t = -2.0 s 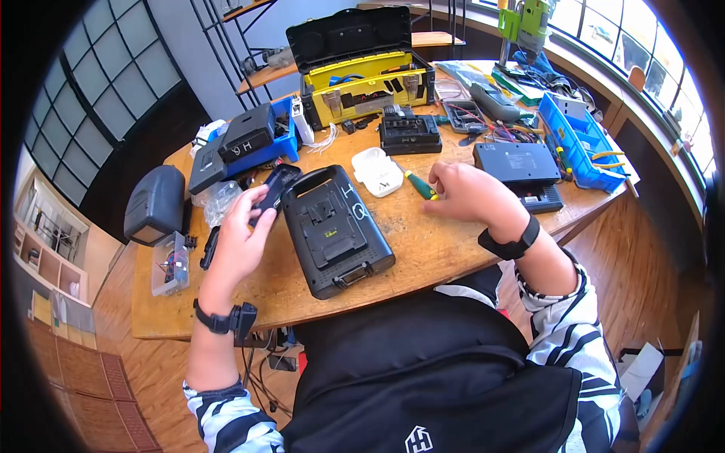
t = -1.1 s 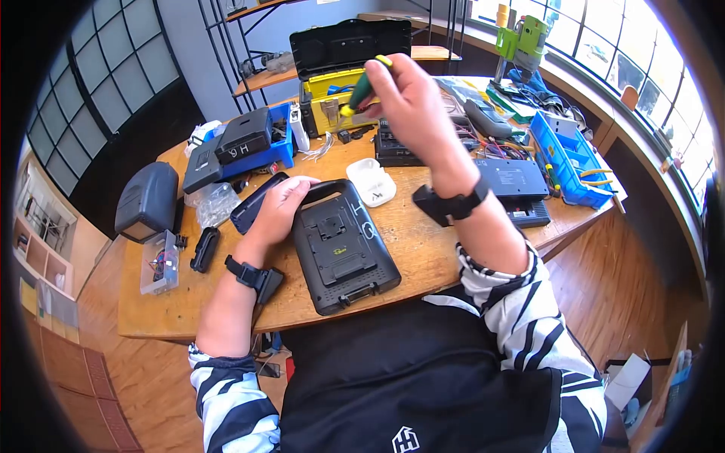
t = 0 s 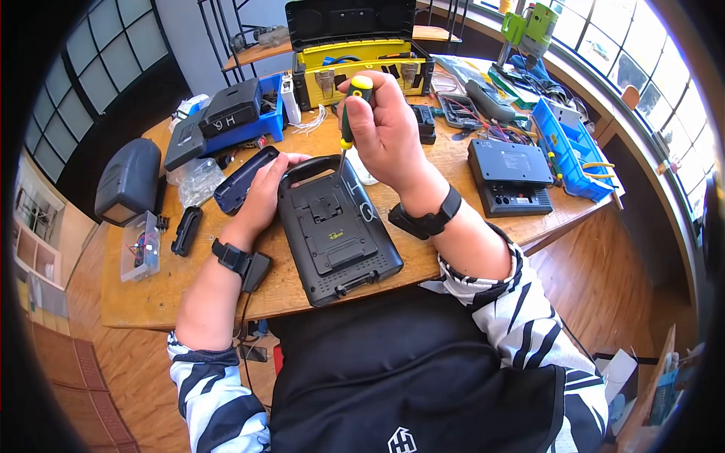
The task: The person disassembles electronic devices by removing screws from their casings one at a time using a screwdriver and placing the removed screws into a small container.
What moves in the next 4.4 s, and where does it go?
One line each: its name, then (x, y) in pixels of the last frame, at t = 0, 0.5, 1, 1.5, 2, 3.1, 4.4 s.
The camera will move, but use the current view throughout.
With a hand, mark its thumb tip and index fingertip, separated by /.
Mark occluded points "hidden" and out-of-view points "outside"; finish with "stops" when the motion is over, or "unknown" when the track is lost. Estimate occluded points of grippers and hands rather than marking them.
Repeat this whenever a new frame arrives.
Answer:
right hand: (341, 103)/(349, 88) (352, 100)/(351, 86) (342, 109)/(347, 90) (337, 115)/(343, 91) (338, 114)/(346, 92) (342, 102)/(332, 90) (383, 70)/(337, 92)

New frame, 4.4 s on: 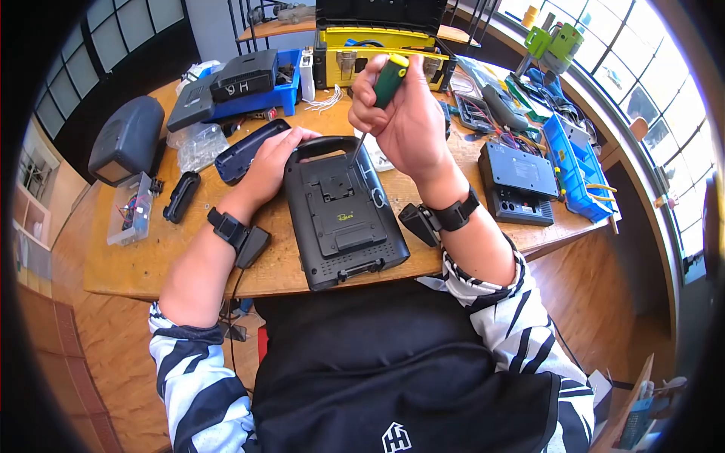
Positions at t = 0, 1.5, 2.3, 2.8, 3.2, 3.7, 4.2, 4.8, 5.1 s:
green and yellow screwdriver: (382, 96) (354, 105) (365, 116) (375, 137) (367, 143) (360, 141) (355, 141) (361, 117) (391, 117)
right hand: (420, 56)/(371, 69) (381, 40)/(338, 73) (331, 125)/(345, 124) (345, 155)/(356, 161) (348, 170)/(358, 165) (348, 168)/(357, 164) (350, 166)/(362, 157) (359, 152)/(369, 136) (387, 135)/(398, 126)

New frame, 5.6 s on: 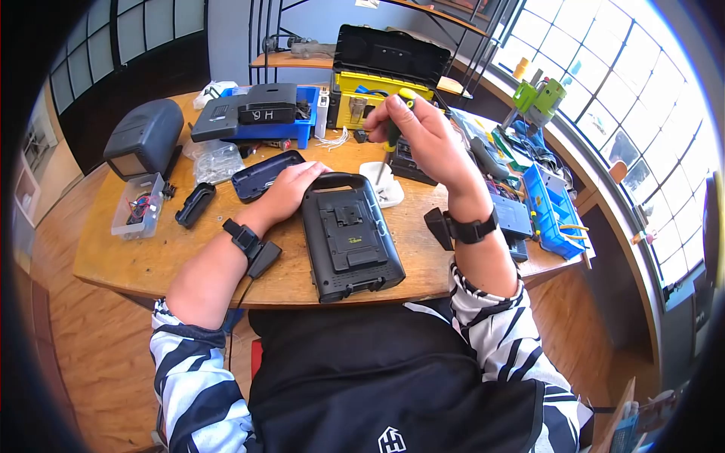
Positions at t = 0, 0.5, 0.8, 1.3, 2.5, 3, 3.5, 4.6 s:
green and yellow screwdriver: (393, 134) (331, 164) (333, 171) (335, 173) (332, 165) (339, 172) stops
left hand: (319, 163)/(332, 177) (319, 166)/(329, 172) (318, 167)/(328, 178) (319, 167)/(327, 179) (320, 165)/(330, 173) (321, 166)/(330, 172) (326, 176)/(332, 162) (336, 207)/(335, 191)
right hand: (386, 100)/(374, 123) (318, 135)/(320, 149) (318, 147)/(320, 157) (321, 154)/(325, 160) (332, 150)/(333, 119) (347, 150)/(355, 132) (336, 138)/(341, 128) (327, 159)/(319, 144)

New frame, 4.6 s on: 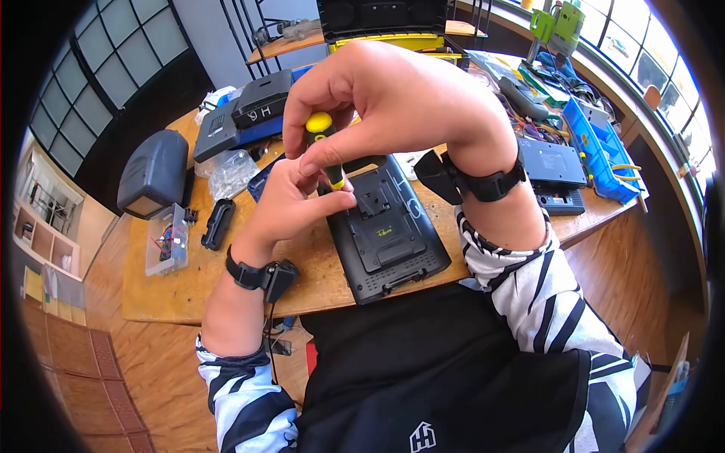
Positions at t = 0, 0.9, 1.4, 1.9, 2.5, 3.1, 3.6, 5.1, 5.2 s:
green and yellow screwdriver: (331, 165) (327, 152) (324, 150) (315, 148) (395, 77) (389, 63) (319, 135) (404, 96) (407, 94)
left hand: (353, 201)/(349, 183) (342, 202)/(344, 164) (346, 202)/(350, 175) (342, 207)/(339, 166) (339, 220)/(340, 212) (337, 210)/(336, 206) (304, 160)/(310, 151) (313, 147)/(322, 146) (311, 147)/(321, 147)
right hand: (313, 161)/(301, 144) (315, 177)/(302, 154) (316, 179)/(304, 157) (312, 178)/(297, 145) (387, 76)/(372, 53) (368, 61)/(342, 48) (315, 172)/(304, 142) (409, 120)/(407, 103) (411, 118)/(414, 102)

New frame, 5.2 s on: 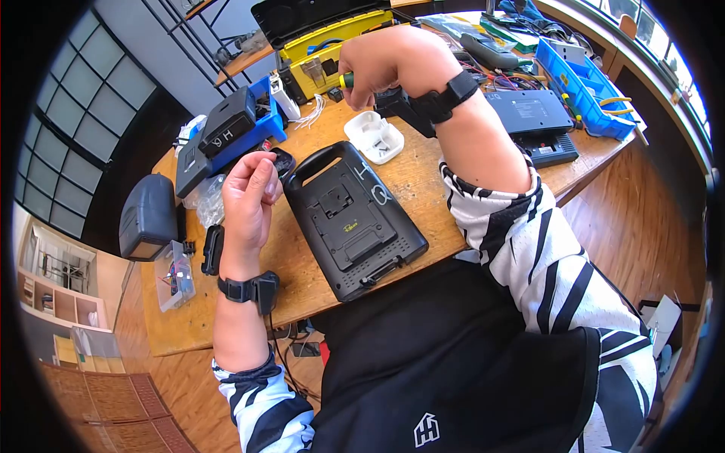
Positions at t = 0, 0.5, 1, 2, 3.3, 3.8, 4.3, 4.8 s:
green and yellow screwdriver: (349, 80) (318, 55) (254, 178) (270, 212) (265, 236) (277, 215) (283, 220) (273, 208)
left hand: (264, 162)/(274, 159) (271, 165)/(280, 163) (289, 203)/(290, 186) (319, 253)/(310, 238) (324, 256)/(319, 242) (328, 247)/(311, 236) (331, 251)/(318, 239) (323, 253)/(323, 237)
right hand: (358, 104)/(360, 86) (258, 39)/(301, 48) (207, 242)/(232, 196) (249, 267)/(261, 214) (224, 230)/(245, 194) (286, 210)/(266, 154) (271, 240)/(261, 210) (260, 229)/(253, 220)

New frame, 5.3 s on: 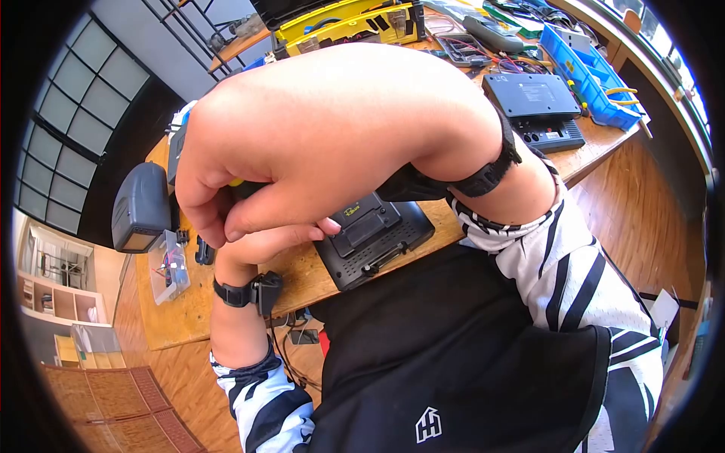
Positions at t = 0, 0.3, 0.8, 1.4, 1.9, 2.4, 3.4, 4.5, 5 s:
green and yellow screwdriver: (252, 190) (251, 191) (248, 195) (263, 110) (367, 37) (391, 52) (401, 48) (425, 45) (405, 65)
left hand: (309, 245)/(309, 207) (311, 239)/(311, 196) (323, 260)/(320, 210) (325, 243)/(332, 227) (329, 241)/(323, 232) (329, 238)/(318, 228) (326, 205)/(311, 202) (335, 96)/(326, 103) (315, 148)/(309, 127)
right hand: (253, 235)/(247, 221) (250, 235)/(241, 223) (246, 227)/(224, 222) (220, 155)/(187, 104) (358, 0)/outside (389, 15)/(387, 14) (404, 11)/(399, 12) (423, 1)/outside (379, 42)/(386, 41)

